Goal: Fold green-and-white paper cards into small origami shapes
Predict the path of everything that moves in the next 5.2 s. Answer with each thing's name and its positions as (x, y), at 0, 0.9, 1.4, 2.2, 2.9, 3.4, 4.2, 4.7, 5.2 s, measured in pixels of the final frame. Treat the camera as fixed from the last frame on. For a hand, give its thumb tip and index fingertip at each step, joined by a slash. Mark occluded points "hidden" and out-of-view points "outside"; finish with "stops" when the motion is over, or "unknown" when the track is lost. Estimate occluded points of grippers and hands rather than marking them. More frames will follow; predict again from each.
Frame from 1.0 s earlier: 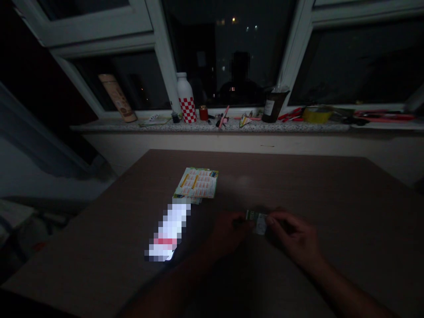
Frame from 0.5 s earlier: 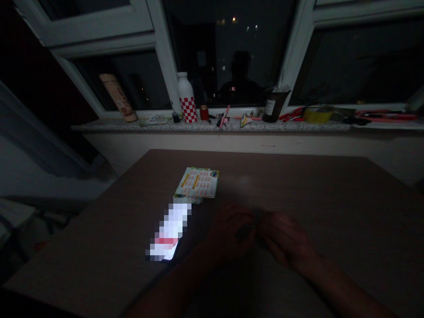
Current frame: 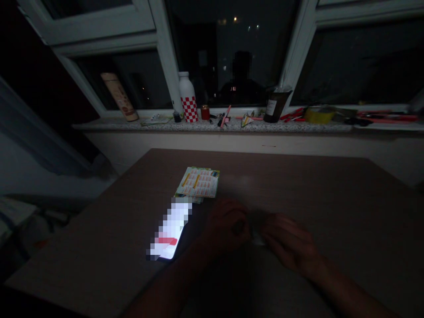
green-and-white folded paper card: (256, 235) (257, 228) (257, 230) (262, 234) (253, 222) (253, 223) (254, 218) (256, 216) (257, 223)
left hand: (245, 224)/(248, 224) (254, 232)/(256, 227) (252, 231)/(254, 233) (258, 238)/(260, 239) (237, 218)/(238, 218) (243, 213)/(241, 213) (259, 232)/(254, 210) (249, 221)/(244, 199) (241, 239)/(258, 226)
right hand: (267, 236)/(259, 234) (267, 233)/(263, 230) (267, 233)/(262, 232) (267, 237)/(266, 242) (280, 224)/(281, 229) (264, 220)/(262, 229) (263, 229)/(257, 217) (265, 217)/(261, 212) (265, 220)/(260, 209)

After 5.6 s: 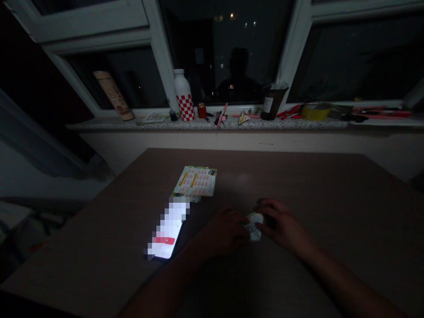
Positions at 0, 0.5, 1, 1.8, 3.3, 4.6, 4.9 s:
left hand: (248, 242)/(254, 240) (247, 243)/(254, 241) (249, 231)/(250, 230) (248, 226)/(246, 225) (248, 226)/(246, 222) (258, 235)/(245, 222) (252, 233)/(242, 223)
right hand: (260, 224)/(255, 214) (263, 235)/(255, 223) (263, 235)/(255, 221) (264, 235)/(255, 221) (261, 236)/(252, 220) (260, 238)/(249, 225) (260, 236)/(249, 224)

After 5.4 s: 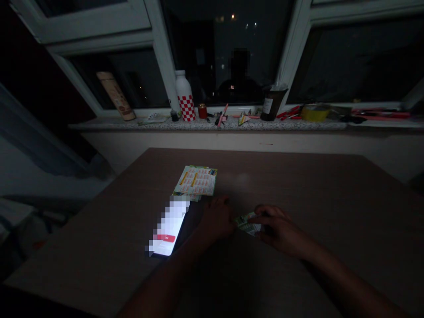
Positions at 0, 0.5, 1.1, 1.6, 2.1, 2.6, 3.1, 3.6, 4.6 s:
left hand: (234, 224)/(232, 222) (248, 236)/(252, 222) (244, 216)/(246, 216) (254, 225)/(252, 225) (253, 231)/(248, 233) (250, 225)/(248, 227) (248, 224)/(247, 229) (250, 224)/(251, 222) (255, 230)/(253, 231)
right hand: (260, 234)/(248, 221) (260, 238)/(247, 222) (262, 219)/(259, 219) (259, 223)/(260, 227) (257, 227)/(257, 231) (264, 218)/(267, 224) (263, 222)/(260, 215) (259, 225)/(257, 227) (259, 230)/(257, 231)

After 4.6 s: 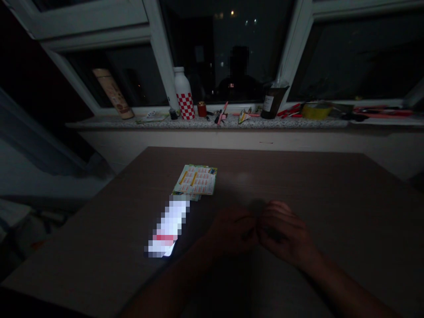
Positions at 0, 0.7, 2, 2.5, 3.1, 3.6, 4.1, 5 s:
green-and-white folded paper card: hidden (261, 218) (253, 224) stops
left hand: (256, 230)/(254, 232) (241, 214)/(239, 217) (251, 238)/(252, 225) (249, 239)/(252, 225) (250, 232)/(251, 228) (247, 226)/(250, 228) (245, 223)/(242, 223) (246, 222)/(242, 221)
right hand: (261, 230)/(258, 232) (277, 220)/(277, 221) (257, 235)/(250, 222) (257, 237)/(251, 224) (258, 233)/(251, 225) (258, 228)/(251, 226) (258, 226)/(251, 224) (257, 224)/(252, 227)

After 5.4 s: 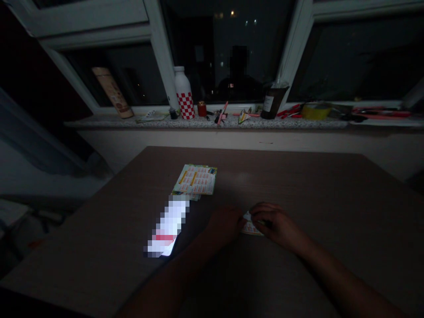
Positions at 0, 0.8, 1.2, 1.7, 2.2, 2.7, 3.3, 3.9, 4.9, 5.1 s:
green-and-white folded paper card: (250, 225) (249, 224) (249, 222) (249, 223) (248, 226) (247, 226) (250, 225) (251, 225) (251, 217) (250, 215)
left hand: (245, 221)/(242, 220) (247, 222)/(243, 221) (249, 226)/(241, 221) (249, 225)/(240, 222) (237, 225)/(233, 223) (232, 221)/(231, 221) (243, 226)/(234, 218) (241, 225)/(235, 218) (252, 224)/(249, 218) (251, 217)/(247, 217)
right hand: (255, 223)/(251, 225) (252, 224)/(251, 222) (252, 224)/(251, 221) (252, 224)/(251, 223) (253, 224)/(252, 224) (253, 224)/(252, 223) (259, 225)/(259, 224) (271, 225)/(268, 223) (257, 221)/(261, 214) (261, 217)/(268, 210)

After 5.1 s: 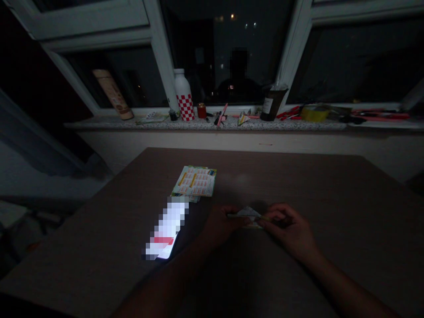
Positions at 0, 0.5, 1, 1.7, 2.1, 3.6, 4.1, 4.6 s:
green-and-white folded paper card: (249, 217) (248, 215) (248, 217) (251, 221) (250, 220) (262, 222) stops
left hand: (250, 220)/(247, 219) (250, 218)/(249, 218) (251, 219)/(249, 221) (254, 224)/(252, 221) (252, 223)/(252, 220) (253, 220)/(250, 228) (246, 215)/(246, 213) (251, 219)/(252, 220)
right hand: (261, 220)/(268, 212) (264, 221)/(261, 217) (262, 223)/(259, 220) (262, 223)/(269, 238) (266, 220)/(275, 246) (257, 223)/(254, 225) (261, 221)/(257, 220) (261, 221)/(259, 225)

